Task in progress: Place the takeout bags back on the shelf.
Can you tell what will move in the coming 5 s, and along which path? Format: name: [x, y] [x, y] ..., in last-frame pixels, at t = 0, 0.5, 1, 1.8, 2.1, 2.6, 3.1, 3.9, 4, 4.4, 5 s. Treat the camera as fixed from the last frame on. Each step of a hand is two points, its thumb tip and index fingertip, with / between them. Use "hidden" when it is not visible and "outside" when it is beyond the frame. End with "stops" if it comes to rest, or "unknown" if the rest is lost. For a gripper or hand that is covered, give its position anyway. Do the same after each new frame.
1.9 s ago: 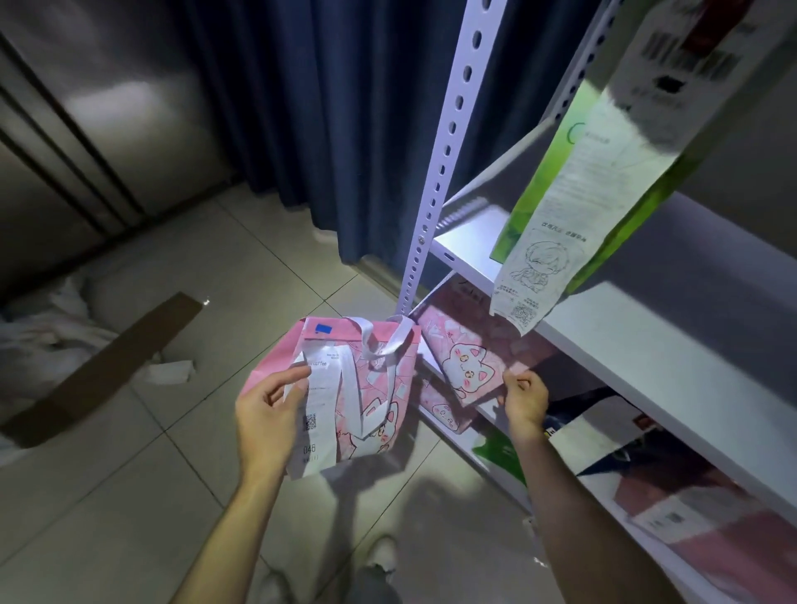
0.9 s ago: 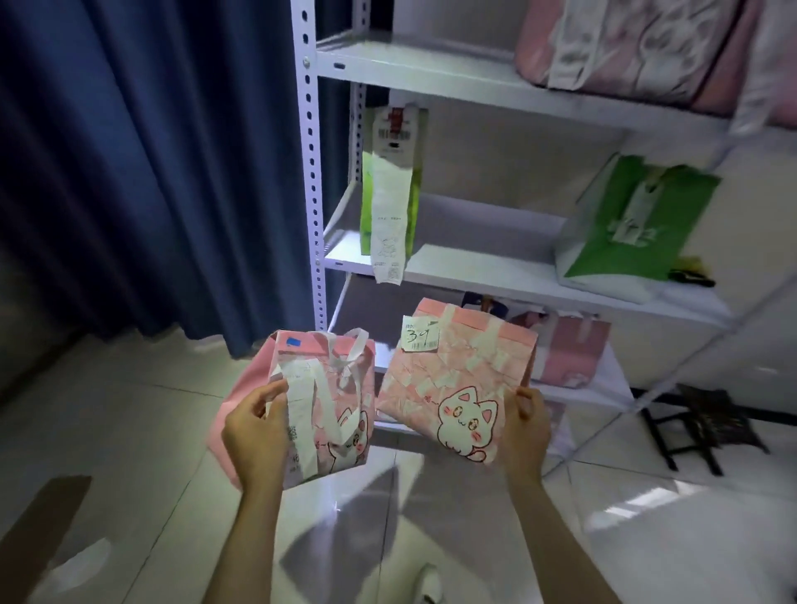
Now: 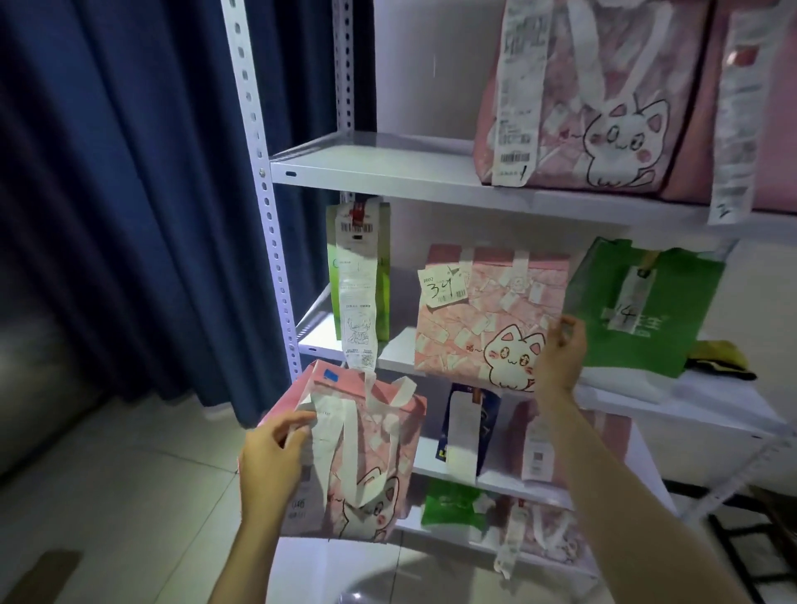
pink cat bag with white handles and blue tape: [349, 451] [377, 446] [395, 459] [383, 468] [375, 436] [376, 409] stops
pink cat bag labeled 39: [491, 318] [489, 302] [486, 293] stops
left hand: [301, 422]/[316, 417] [329, 433]/[341, 427] [351, 438]/[363, 432] [336, 455]/[341, 450] [335, 424]/[337, 418] [335, 402]/[345, 392] [328, 404]/[337, 396] [379, 434]/[379, 434] [399, 437]/[399, 436] [500, 456]/[500, 455] [574, 403]/[579, 399]
right hand: [554, 320]/[554, 322] [544, 312]/[541, 310] [544, 374]/[551, 364] [435, 480]/[432, 481] [426, 449]/[423, 449] [411, 416]/[409, 417] [401, 432]/[408, 419] [451, 466]/[453, 464] [473, 471]/[474, 470] [591, 494]/[587, 493] [679, 450]/[669, 441]

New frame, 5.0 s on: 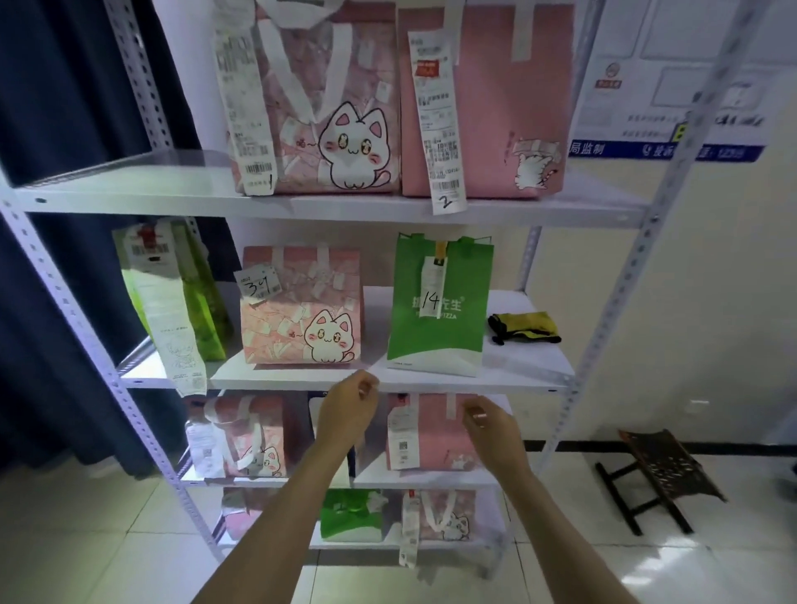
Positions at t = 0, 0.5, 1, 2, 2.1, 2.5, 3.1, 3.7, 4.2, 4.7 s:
pink cat bag labeled 39: [303, 306] [303, 306] [303, 306] [303, 306] [303, 306] [303, 306] [372, 297] [442, 311] [442, 308] [447, 312]
green pizza bag labeled 14: [440, 304] [440, 303] [456, 317] [291, 408] [259, 403] [180, 379] [222, 369] [296, 347] [311, 339] [292, 310]
left hand: [373, 390]/[379, 385] [393, 316]/[385, 306] [417, 322]/[415, 334] [221, 408]/[238, 414] [190, 399]/[209, 405] [119, 373]/[127, 396] [164, 365]/[179, 373] [242, 336]/[250, 340] [258, 322]/[263, 327] [240, 301]/[249, 309]
right hand: [467, 415]/[463, 409] [483, 340]/[494, 336] [504, 347]/[498, 348] [384, 417]/[377, 423] [368, 394]/[362, 397] [344, 335]/[363, 319] [408, 327]/[405, 334] [491, 331]/[489, 339] [485, 336]/[491, 338] [344, 356]/[342, 355]

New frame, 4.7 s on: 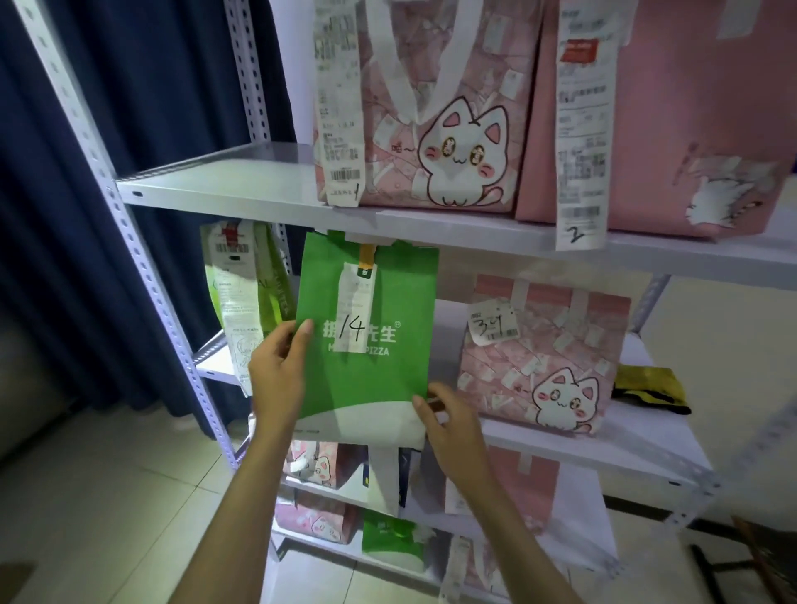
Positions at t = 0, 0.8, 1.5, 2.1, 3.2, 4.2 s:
green pizza bag labeled 14: [365, 340] [377, 323] [372, 322] stops
narrow lime green bag with long receipt: [245, 296] [245, 296] [245, 296] [245, 296] [240, 306] outside
left hand: [310, 324]/[319, 334] [327, 314]/[331, 332] [326, 340]/[323, 331] [218, 402]/[224, 393] [216, 310]/[215, 312] [217, 583]/[218, 587]
right hand: [415, 400]/[414, 398] [410, 376]/[409, 373] [408, 405]/[414, 386] [309, 459]/[296, 457] [255, 328]/[263, 325] outside

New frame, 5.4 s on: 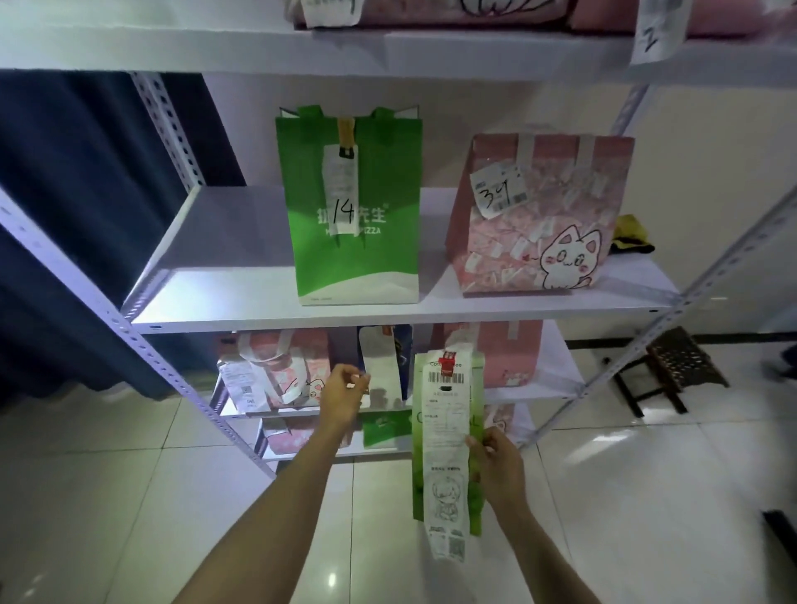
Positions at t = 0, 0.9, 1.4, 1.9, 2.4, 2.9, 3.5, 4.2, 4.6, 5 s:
narrow lime green bag with long receipt: [447, 442] [463, 448] [473, 491] [428, 489] [375, 439] [309, 384] [307, 383] [335, 413] [392, 459] [422, 499]
blue paper bag with receipt: [385, 361] [396, 383] [388, 472] [297, 472] [215, 370] [182, 264] [193, 232] stops
left hand: [368, 376]/[360, 378] [378, 377]/[380, 378] [364, 455]/[363, 465] [250, 461]/[246, 468] [153, 348]/[154, 359] [129, 229]/[130, 243] [146, 206]/[148, 212] [199, 316]/[175, 306] [314, 414]/[318, 420] [385, 480]/[382, 488]
right hand: [469, 442]/[473, 449] [484, 450]/[485, 455] [495, 487]/[497, 493] [450, 464]/[455, 476] [400, 408]/[410, 428] [338, 361]/[340, 375] [333, 374]/[339, 389] [358, 403]/[366, 417] [412, 451]/[419, 462] [440, 490]/[445, 498]

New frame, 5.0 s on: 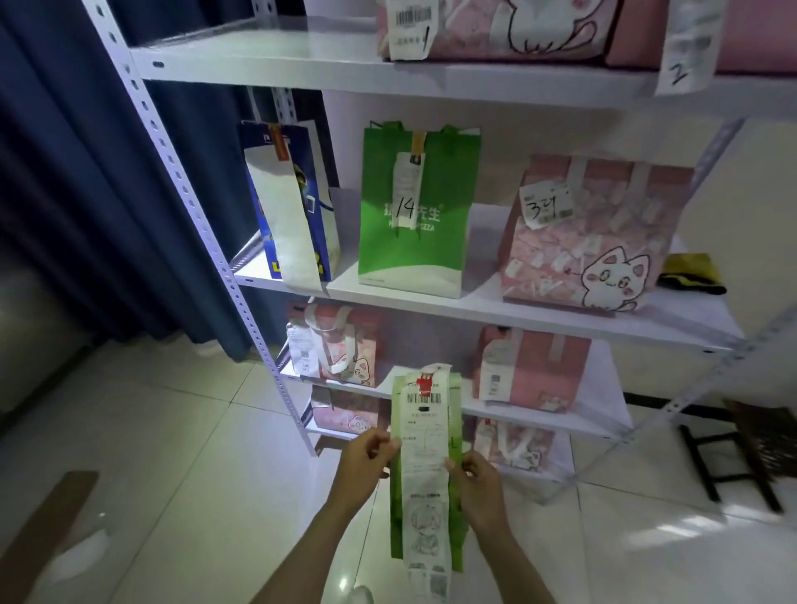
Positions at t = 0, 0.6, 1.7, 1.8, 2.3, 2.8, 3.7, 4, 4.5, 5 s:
narrow lime green bag with long receipt: [427, 468] [422, 411] [420, 354] stops
left hand: [398, 442]/[394, 449] [400, 397]/[397, 401] [400, 350]/[394, 352] [401, 351]/[395, 354] [402, 356]/[397, 351] [405, 396]/[404, 390] [485, 362]/[482, 357] [496, 359]/[487, 342] [490, 366]/[485, 352] [495, 391]/[482, 367]
right hand: [445, 467]/[449, 474] [440, 407]/[442, 415] [436, 354]/[437, 355] [437, 356]/[437, 358] [437, 364]/[436, 364] [463, 400]/[459, 394] [574, 394]/[586, 382] [564, 395]/[580, 375] [565, 397]/[574, 376] [537, 398]/[532, 386]

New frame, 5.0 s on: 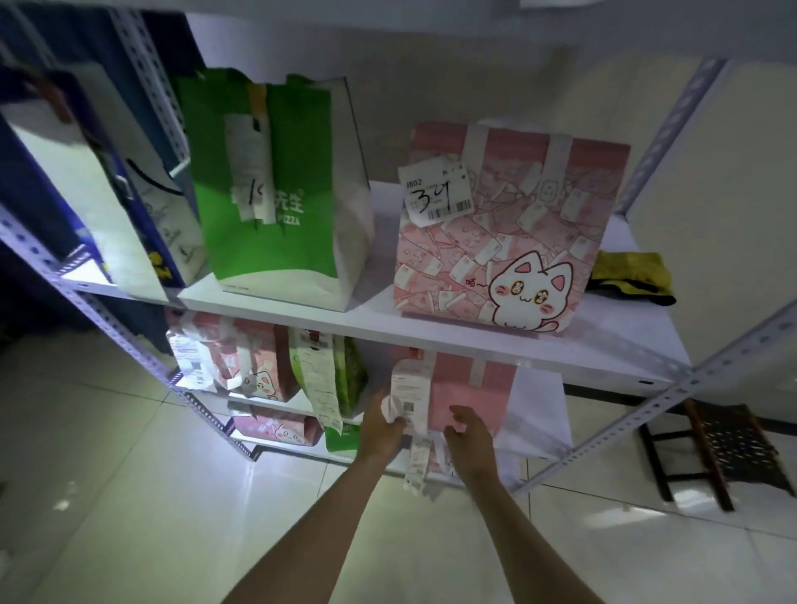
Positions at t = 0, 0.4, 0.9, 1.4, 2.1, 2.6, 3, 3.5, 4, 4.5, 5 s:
pink cat bag with white handles and blue tape: [232, 356] [232, 356] [232, 356] [236, 355] [241, 352] [214, 347] stops
left hand: [405, 419]/[394, 388] [296, 430]/[302, 416] [173, 412]/[184, 400] [177, 371]/[181, 362] [195, 371]/[194, 366] [175, 376]/[178, 376] [198, 370]/[200, 374] [188, 353]/[201, 354] outside outside outside
right hand: [453, 428]/[451, 412] [333, 435]/[324, 433] [254, 424]/[241, 424] [264, 394]/[261, 383] [265, 392]/[264, 386] [260, 388]/[256, 389] [322, 386]/[323, 412] [391, 381]/[390, 391] [362, 33]/[350, 36] outside outside

